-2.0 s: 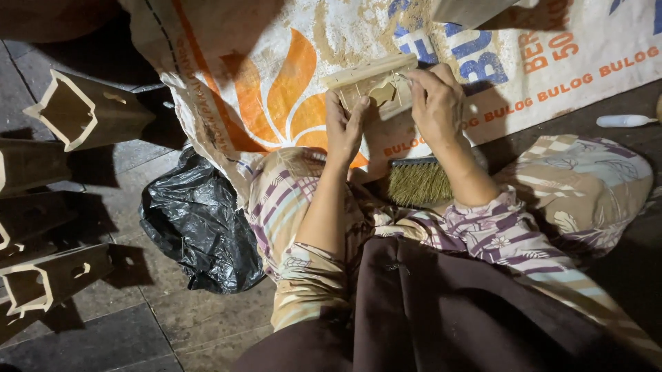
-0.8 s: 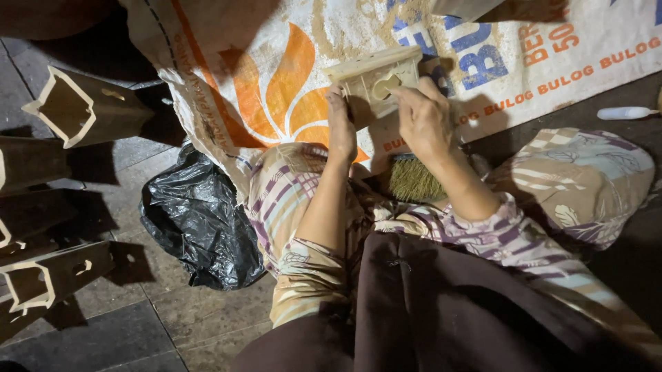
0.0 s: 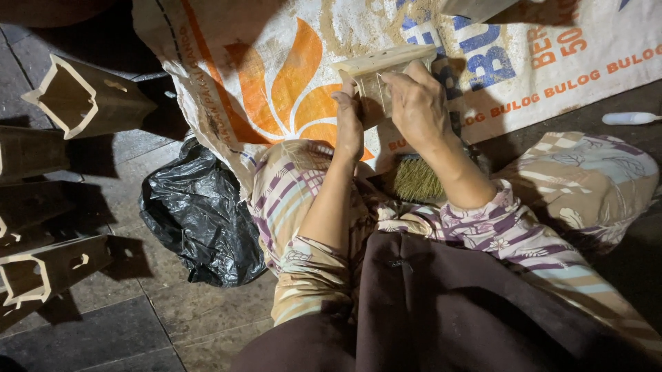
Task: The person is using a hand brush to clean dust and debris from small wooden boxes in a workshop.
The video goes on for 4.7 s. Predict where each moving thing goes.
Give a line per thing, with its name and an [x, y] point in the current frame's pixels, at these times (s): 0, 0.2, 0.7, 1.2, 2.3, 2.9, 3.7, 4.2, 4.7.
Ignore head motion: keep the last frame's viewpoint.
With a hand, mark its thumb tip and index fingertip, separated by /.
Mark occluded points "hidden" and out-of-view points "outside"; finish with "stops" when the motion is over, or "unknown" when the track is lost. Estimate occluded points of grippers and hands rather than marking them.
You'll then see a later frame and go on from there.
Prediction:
left hand: [333, 97]/[361, 64] [330, 95]/[370, 70] [332, 96]/[370, 70] [318, 84]/[362, 72] [325, 97]/[371, 81] [319, 92]/[372, 76] [325, 90]/[370, 77] [369, 85]/[360, 75] [380, 83]/[356, 77]
right hand: [388, 76]/[383, 71] [389, 74]/[382, 73] [392, 76]/[384, 73] [394, 102]/[387, 108] [375, 83]/[367, 78] [388, 119]/[379, 123] [377, 91]/[370, 91] [413, 110]/[404, 108] [409, 78]/[403, 71]

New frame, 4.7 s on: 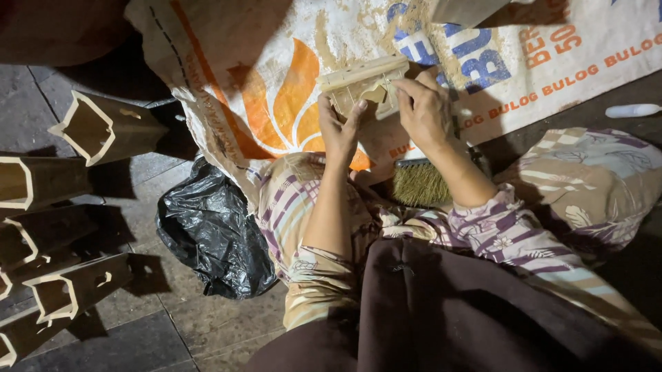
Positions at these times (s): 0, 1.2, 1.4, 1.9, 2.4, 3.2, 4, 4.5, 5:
carved wooden box: [366, 89] [368, 89] [369, 88] [370, 87] [371, 90] [374, 84] [381, 88] [379, 92] [376, 90]
small thin metal pick: [391, 83] [405, 78] [405, 81] [405, 88] [404, 95] hidden [417, 93] [409, 75] [397, 75]
left hand: [369, 96]/[347, 91] [365, 101]/[346, 91] [366, 101]/[347, 91] [366, 98]/[347, 94] [367, 101]/[348, 95] [371, 96]/[352, 93] [342, 97]/[342, 100] [342, 97]/[346, 101] [346, 89]/[366, 94]
right hand: [400, 88]/[394, 82] [411, 81]/[407, 74] [410, 75]/[405, 69] [420, 97]/[410, 89] [415, 102]/[408, 96] [406, 92]/[400, 99] [420, 97]/[419, 93] [414, 82]/[411, 72] [402, 81]/[399, 72]

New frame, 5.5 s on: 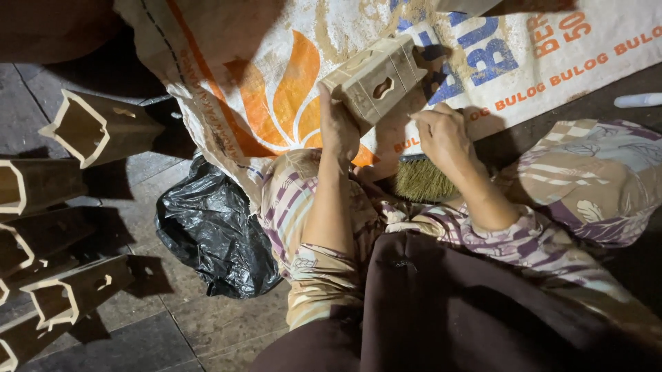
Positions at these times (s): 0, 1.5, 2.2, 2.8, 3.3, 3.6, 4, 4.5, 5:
carved wooden box: [375, 82] [377, 79] [376, 74] [379, 69] [378, 71] [374, 75] [380, 70] [380, 69] [379, 77]
left hand: [325, 83]/[356, 81] [328, 81]/[349, 76] [323, 75]/[341, 71] [325, 81]/[352, 69] [322, 81]/[356, 65] [319, 80]/[346, 70] [326, 73]/[343, 69] [322, 82]/[350, 67] [323, 80]/[352, 69]
right hand: [420, 117]/[411, 115] [391, 119]/[384, 114] [364, 95]/[354, 91] [358, 88]/[350, 86] [378, 112]/[371, 109] [401, 133]/[399, 137] [368, 92]/[358, 89] [367, 94]/[356, 85] [383, 124]/[386, 132]

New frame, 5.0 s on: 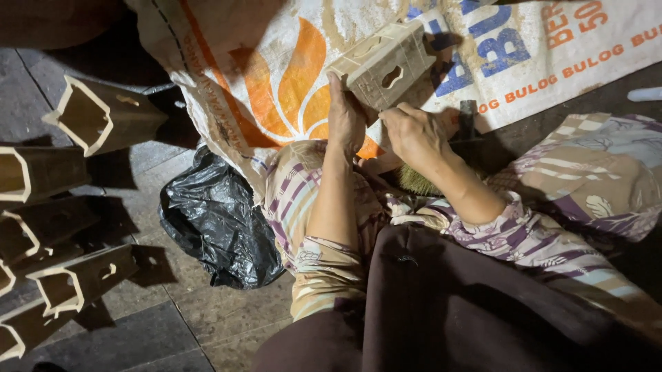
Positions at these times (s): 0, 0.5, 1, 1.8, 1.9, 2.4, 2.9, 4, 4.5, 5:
carved wooden box: [384, 69] [385, 68] [374, 86] [375, 83] [377, 82] stops
small thin metal pick: hidden [415, 107] [401, 92] hidden hidden hidden hidden hidden [403, 71] [406, 83]
left hand: [327, 72]/[357, 61] [370, 89]/[371, 87] [319, 74]/[345, 76] [320, 72]/[362, 72] [323, 72]/[360, 73] [324, 75]/[349, 74] [305, 87]/[353, 83] [364, 85]/[358, 98] [362, 87]/[352, 101] [369, 89]/[340, 87]
right hand: [388, 118]/[391, 125] [430, 109]/[426, 111] [411, 90]/[408, 90] [368, 88]/[363, 83] [369, 86]/[366, 87] [394, 112]/[391, 124] [369, 103]/[362, 100] [400, 118]/[394, 125] [410, 75]/[406, 68] [412, 81]/[402, 79]

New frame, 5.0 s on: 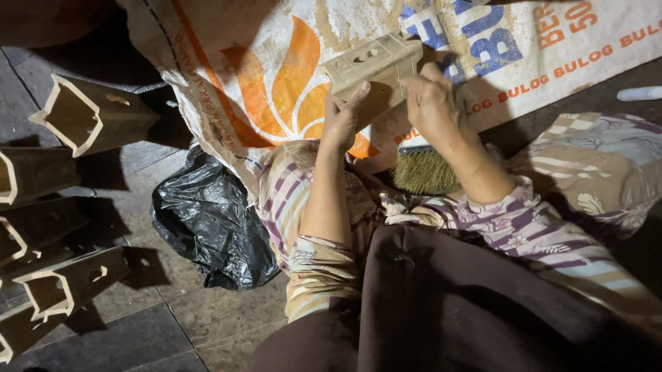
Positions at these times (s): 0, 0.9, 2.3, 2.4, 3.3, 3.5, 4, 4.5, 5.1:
carved wooden box: [375, 75] [372, 80] [373, 72] [376, 76] [378, 73] [379, 71] [374, 67] [377, 80] [379, 93]
small thin metal pick: [401, 81] [412, 62] [427, 82] [426, 81] hidden hidden hidden [420, 73] [409, 83]
left hand: [365, 87]/[335, 84] [361, 90]/[352, 111] [352, 77]/[354, 76] [348, 76]/[353, 77] [322, 77]/[359, 76] [328, 75]/[362, 77] [305, 73]/[344, 66] [374, 96]/[358, 87] [341, 74]/[359, 77]
right hand: [408, 78]/[398, 77] [420, 67]/[416, 60] [433, 84]/[433, 80] [431, 83]/[430, 79] [376, 72]/[368, 67] [382, 74]/[369, 71] [428, 115]/[418, 111] [426, 72]/[422, 72] [414, 87]/[410, 79]

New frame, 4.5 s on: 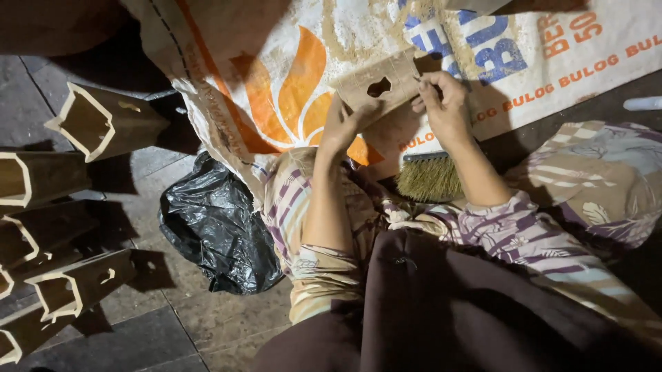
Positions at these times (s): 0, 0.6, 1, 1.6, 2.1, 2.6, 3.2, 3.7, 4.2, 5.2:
carved wooden box: [376, 87] [378, 98] stops
small thin metal pick: [418, 80] [407, 89] [406, 88] [414, 77] [412, 90] [401, 91] [412, 93] hidden hidden hidden
left hand: [374, 102]/[359, 94] [342, 79]/[359, 82] [355, 89]/[356, 92] [352, 85]/[348, 119] [355, 86]/[350, 122] [357, 86]/[354, 120] [355, 85]/[373, 97] [355, 84]/[370, 105] [353, 84]/[362, 107] [354, 85]/[371, 97]
right hand: [424, 78]/[420, 78] [412, 93]/[409, 86] [410, 90]/[406, 85] [428, 78]/[419, 75] [430, 72]/[416, 85] [429, 64]/[411, 82] [436, 76]/[423, 92] [431, 95]/[429, 100] [434, 90]/[426, 98] [445, 91]/[430, 105]

